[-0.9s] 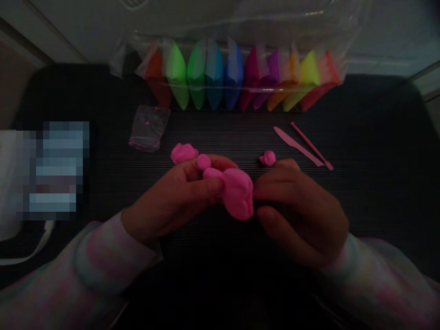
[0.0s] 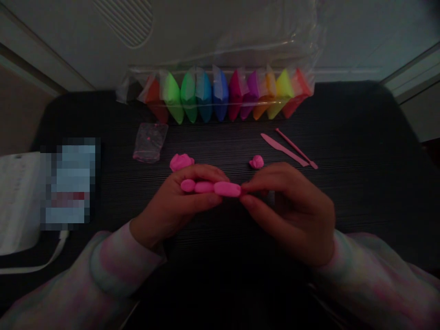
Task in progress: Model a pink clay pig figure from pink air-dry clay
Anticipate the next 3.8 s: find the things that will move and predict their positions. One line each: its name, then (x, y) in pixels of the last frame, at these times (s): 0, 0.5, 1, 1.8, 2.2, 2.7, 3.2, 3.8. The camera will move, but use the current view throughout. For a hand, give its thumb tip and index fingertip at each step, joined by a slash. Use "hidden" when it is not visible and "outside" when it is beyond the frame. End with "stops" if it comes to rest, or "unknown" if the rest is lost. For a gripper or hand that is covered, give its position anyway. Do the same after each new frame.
right hand: (244, 202)/(241, 194) (246, 202)/(242, 205) (242, 201)/(237, 200) (243, 200)/(239, 194) (242, 204)/(244, 185) unknown

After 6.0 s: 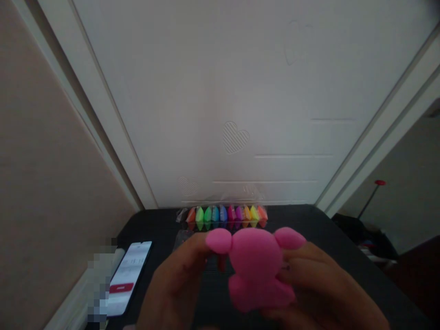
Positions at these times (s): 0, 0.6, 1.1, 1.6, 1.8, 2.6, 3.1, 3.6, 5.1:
pink clay pig figure: (258, 266) (251, 298) (262, 299) (269, 293) (272, 279) (265, 258) (264, 253) (260, 244) (233, 301)
left hand: outside/(228, 245) (243, 315)/(256, 279) (248, 328)/(250, 296) (251, 303)/(250, 259) (255, 287)/(247, 255) (259, 273)/(243, 239) (262, 265)/(256, 248) (254, 252)/(249, 242) (220, 277)/(223, 276)
right hand: (261, 308)/(262, 275) (270, 303)/(267, 298) (290, 329)/(284, 314) outside/(290, 298) (271, 302)/(274, 283) (262, 274)/(265, 252) (261, 265)/(263, 244) (261, 260)/(258, 233) (231, 298)/(230, 288)

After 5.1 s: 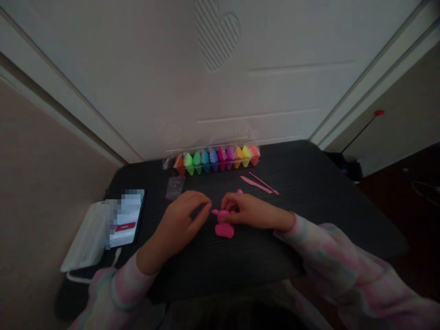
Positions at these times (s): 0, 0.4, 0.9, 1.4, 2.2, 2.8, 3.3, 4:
left hand: (209, 208)/(212, 207) (215, 234)/(217, 230) (217, 238)/(221, 232) (220, 246)/(225, 230) (223, 251)/(227, 229) (219, 251)/(224, 233) (213, 225)/(216, 210) (225, 218)/(221, 213)
right hand: (221, 221)/(221, 214) (235, 214)/(234, 214) (233, 233)/(231, 231) (239, 240)/(232, 231) (240, 247)/(229, 228) (239, 247)/(228, 232) (262, 191)/(263, 186) (270, 183)/(269, 184)

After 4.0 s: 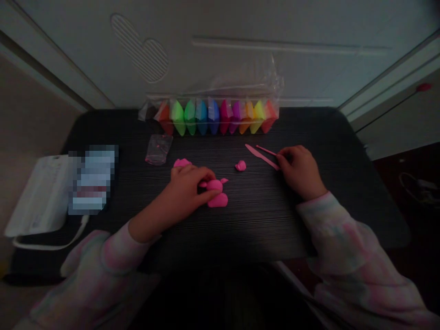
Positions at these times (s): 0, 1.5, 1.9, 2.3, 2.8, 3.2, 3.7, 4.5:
pink clay pig figure: (216, 192) (217, 194) (216, 195) (209, 180) stops
pink plastic clay knife: (264, 159) (272, 146) (236, 175) (225, 176) (217, 177) stops
left hand: (219, 192)/(215, 185) (209, 201)/(216, 188) (212, 202)/(215, 190) (210, 189)/(206, 179) stops
right hand: (278, 156)/(277, 158) (273, 160)/(272, 150) (246, 188)/(238, 181) (239, 191)/(229, 172) (232, 196)/(219, 182) (231, 197)/(219, 185) (231, 197)/(219, 183) (231, 196)/(217, 182)

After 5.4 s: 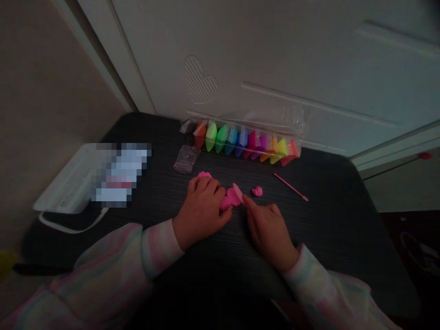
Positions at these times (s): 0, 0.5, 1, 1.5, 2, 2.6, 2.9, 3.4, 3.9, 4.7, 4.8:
pink clay pig figure: (230, 199) (229, 199) (229, 200) (232, 208) stops
pink plastic clay knife: (241, 195) (238, 196) (235, 196) (252, 203) (246, 199) (244, 203) (244, 204) (244, 200) (243, 200) stops
left hand: (230, 206)/(225, 197) (230, 207)/(225, 197) (232, 209)/(225, 198) (227, 211)/(231, 201) (225, 215)/(231, 197) (231, 220)/(240, 212) (233, 220)/(239, 213) (230, 220)/(233, 213) stops
right hand: (248, 214)/(241, 198) (245, 215)/(238, 198) (245, 215)/(236, 199) (262, 209)/(256, 206) (260, 211)/(250, 201) (258, 213)/(247, 202) (258, 214)/(245, 205) (261, 207)/(248, 200) (258, 202)/(246, 198) (255, 215)/(244, 206) (254, 217)/(244, 207)

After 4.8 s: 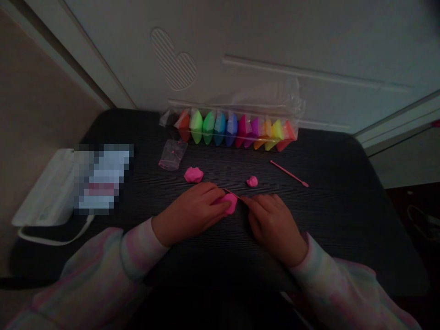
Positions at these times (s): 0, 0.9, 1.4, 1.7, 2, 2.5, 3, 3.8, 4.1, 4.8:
pink plastic clay knife: (236, 196) (241, 195) (242, 197) (239, 197) (240, 213) (232, 219) (228, 217) (229, 216) (235, 214) (234, 223)
left hand: (226, 213)/(229, 206) (226, 213)/(228, 207) (226, 216)/(231, 203) (217, 213)/(231, 192) (218, 212)/(229, 196) (213, 211)/(229, 194) (223, 205)/(229, 194) (224, 204)/(231, 195) (215, 210)/(229, 192) (214, 202)/(230, 190)
right hand: (250, 210)/(239, 200) (246, 214)/(239, 200) (242, 218)/(238, 198) (244, 215)/(240, 196) (252, 216)/(245, 216) (239, 224)/(240, 224) (233, 226)/(237, 231) (236, 221)/(237, 221) (246, 212)/(237, 210) (247, 220)/(237, 221)

